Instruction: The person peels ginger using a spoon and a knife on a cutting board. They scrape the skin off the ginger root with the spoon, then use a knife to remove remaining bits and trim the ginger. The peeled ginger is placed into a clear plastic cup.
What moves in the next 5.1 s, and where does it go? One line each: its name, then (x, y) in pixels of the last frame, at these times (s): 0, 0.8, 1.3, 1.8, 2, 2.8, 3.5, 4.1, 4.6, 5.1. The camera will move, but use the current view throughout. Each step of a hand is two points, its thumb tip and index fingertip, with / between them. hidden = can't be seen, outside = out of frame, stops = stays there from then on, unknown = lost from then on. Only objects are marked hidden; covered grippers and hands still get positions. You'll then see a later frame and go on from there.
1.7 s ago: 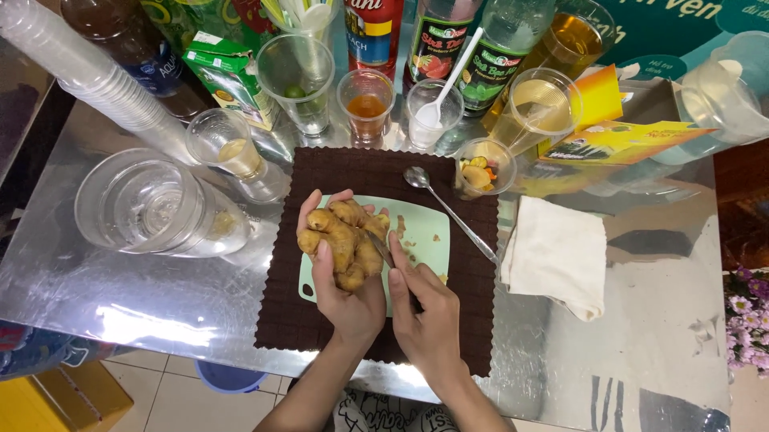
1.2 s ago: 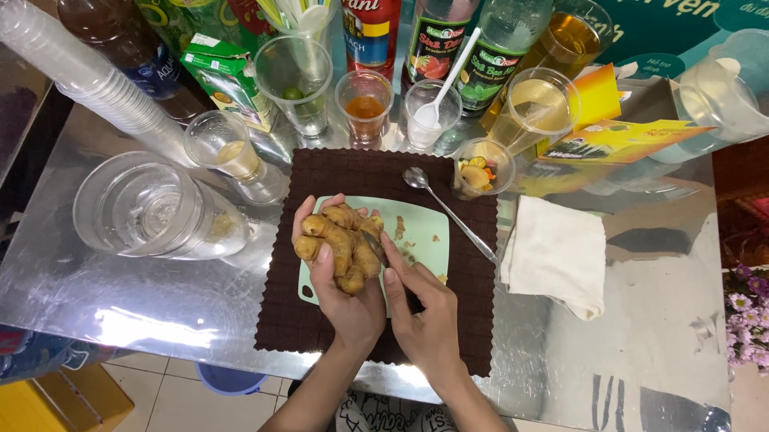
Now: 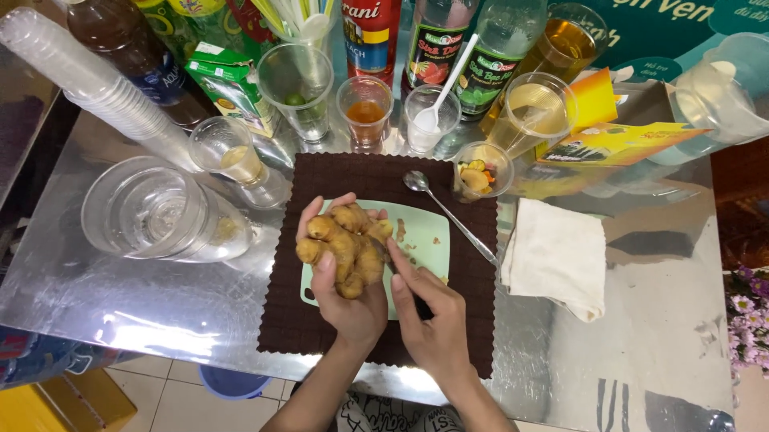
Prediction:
knobby ginger root: (345, 247) (354, 243) (351, 249) (328, 255) (328, 255) (332, 260) (339, 255) (321, 249) (334, 242) (334, 246)
small knife with brown handle: (406, 282) (412, 282) (411, 279) (391, 286) (389, 284) (402, 279) (413, 267) (417, 264) (394, 287) (398, 290)
left hand: (330, 256)/(323, 205) (343, 240)/(340, 192) (334, 252)/(328, 199) (310, 267)/(295, 209) (310, 269)/(291, 212) (311, 275)/(302, 219) (304, 263)/(309, 218) (323, 231)/(305, 222) (346, 234)/(320, 225) (341, 236)/(320, 232)
right hand: (394, 281)/(393, 241) (400, 274)/(398, 233) (398, 270)/(396, 233) (382, 281)/(377, 240) (381, 277)/(374, 239) (388, 276)/(388, 236) (403, 261)/(406, 222) (413, 264)/(405, 243) (387, 287)/(382, 254) (388, 287)/(384, 254)

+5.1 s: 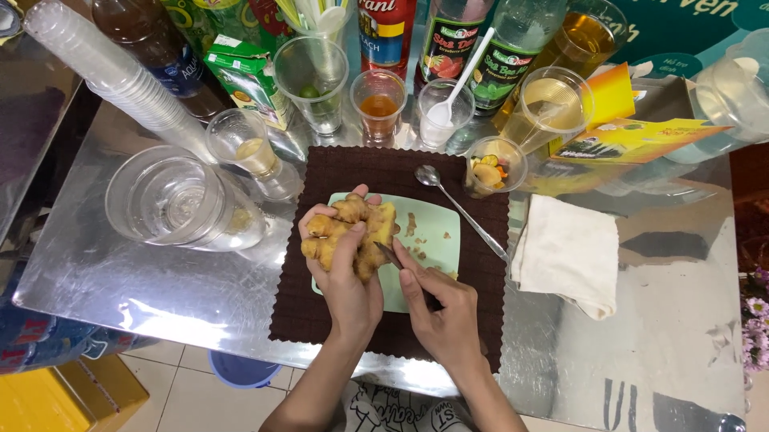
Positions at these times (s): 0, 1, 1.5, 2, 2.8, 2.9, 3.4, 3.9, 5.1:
knobby ginger root: (351, 235) (358, 242) (359, 244) (362, 251) (361, 255) (363, 256) (348, 239) (349, 234) (360, 222)
small knife with brown handle: (412, 281) (412, 278) (412, 272) (413, 271) (414, 269) (415, 269) (443, 257) (450, 259) (428, 277)
left hand: (358, 225)/(337, 221) (313, 230)/(339, 227) (311, 233)/(340, 227) (314, 240)/(340, 233) (318, 245)/(339, 241) (322, 246)/(342, 243) (310, 218)/(329, 219) (345, 220)/(359, 189) (369, 216)/(363, 188)
right hand: (402, 276)/(399, 245) (400, 274)/(400, 242) (402, 274)/(400, 237) (402, 270)/(401, 231) (405, 265)/(403, 231) (407, 264)/(405, 228) (439, 263)/(439, 226) (445, 266)/(445, 223) (429, 263)/(430, 213)

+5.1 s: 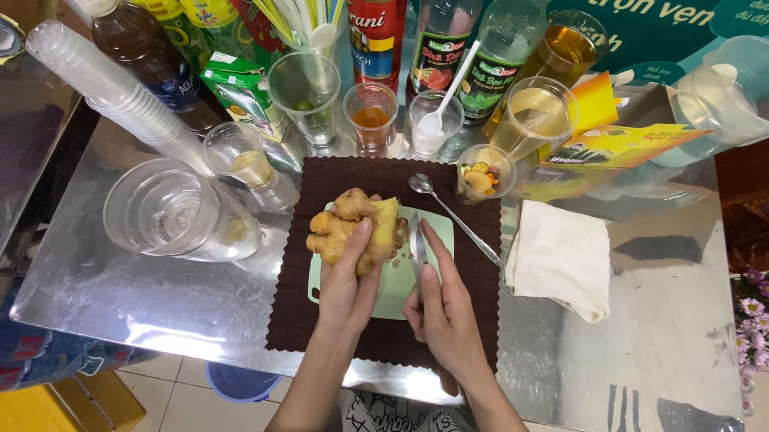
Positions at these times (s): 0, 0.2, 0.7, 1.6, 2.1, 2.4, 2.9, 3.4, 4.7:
knobby ginger root: (357, 229) (352, 229) (348, 226) (350, 234) (348, 234) (349, 235) (347, 240) stops
small knife with brown handle: (424, 282) (418, 285) (425, 279) (422, 282) (424, 281) (434, 278) (430, 282) (435, 296) (426, 280)
left hand: (365, 223)/(359, 196) (365, 225)/(351, 196) (365, 225)/(346, 194) (365, 226)/(347, 208) (366, 228)/(341, 206) (367, 230)/(344, 208) (369, 237)/(346, 211) (368, 249)/(344, 216) (356, 231)/(352, 219)
right hand: (425, 268)/(425, 219) (414, 271)/(416, 220) (419, 268)/(420, 220) (417, 283)/(413, 229) (420, 286)/(411, 233) (426, 276)/(423, 228) (426, 282)/(420, 233) (424, 290)/(410, 250) (417, 283)/(401, 236)

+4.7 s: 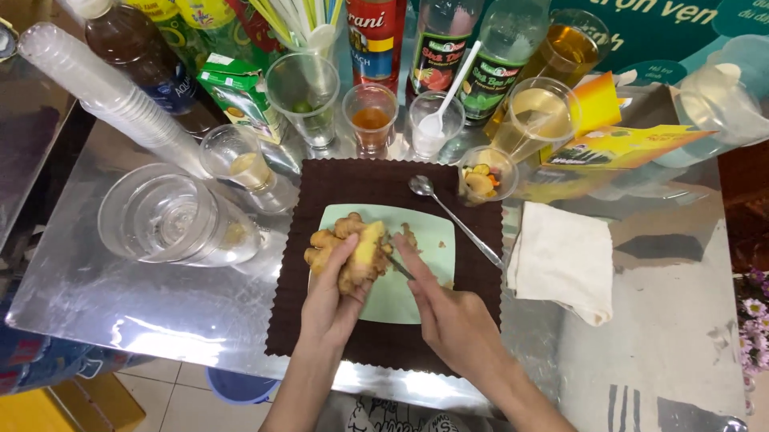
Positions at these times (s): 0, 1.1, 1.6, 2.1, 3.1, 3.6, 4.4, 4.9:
knobby ginger root: (350, 252) (361, 230) (374, 231) (365, 237) (363, 238) (367, 237) stops
small knife with brown handle: (427, 289) (440, 284) (441, 260) (443, 268) stops
left hand: (354, 239)/(351, 227) (371, 216)/(360, 206) (331, 199)/(367, 178) (318, 206)/(365, 196) (309, 213)/(358, 201) (309, 217)/(356, 202) (319, 223)/(356, 202) (315, 222)/(355, 200)
right hand: (417, 292)/(401, 245) (431, 286)/(406, 248) (426, 258)/(421, 262) (380, 273)/(425, 261) (384, 271)/(426, 268) (386, 268)/(430, 262) (390, 263)/(428, 265) (393, 261)/(428, 268)

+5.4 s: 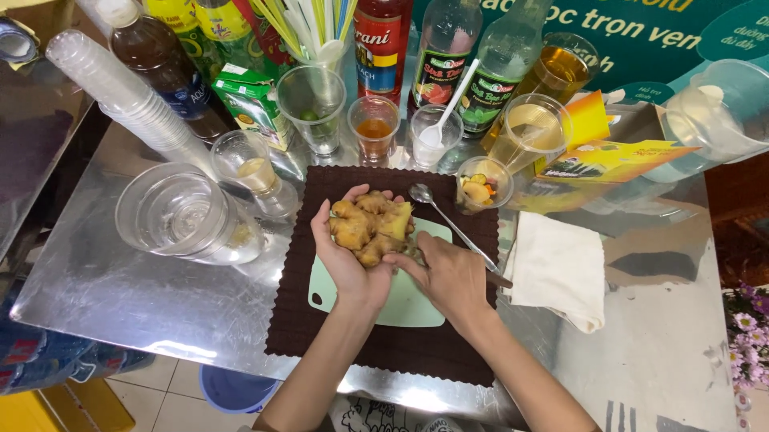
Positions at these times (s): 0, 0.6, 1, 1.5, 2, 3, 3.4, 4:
knobby ginger root: (370, 227) (379, 224) (382, 223) (385, 228) (389, 218) (364, 222) (361, 224) (356, 221)
small knife with brown handle: (441, 259) (458, 253) (459, 251) (468, 238) (458, 236) (472, 249) (467, 261) (452, 256)
left hand: (319, 201)/(362, 192) (316, 196)/(390, 176) (329, 183)/(399, 182) (376, 199)/(411, 187) (387, 181)/(417, 178) (325, 210)/(363, 173) (327, 212)/(358, 183) (321, 213)/(352, 182)
right hand: (389, 257)/(426, 261) (384, 265)/(435, 258) (386, 273)/(437, 257) (387, 277)/(438, 246) (385, 267)/(442, 250) (386, 257)/(443, 258) (390, 256)/(437, 262) (383, 252)/(429, 262)

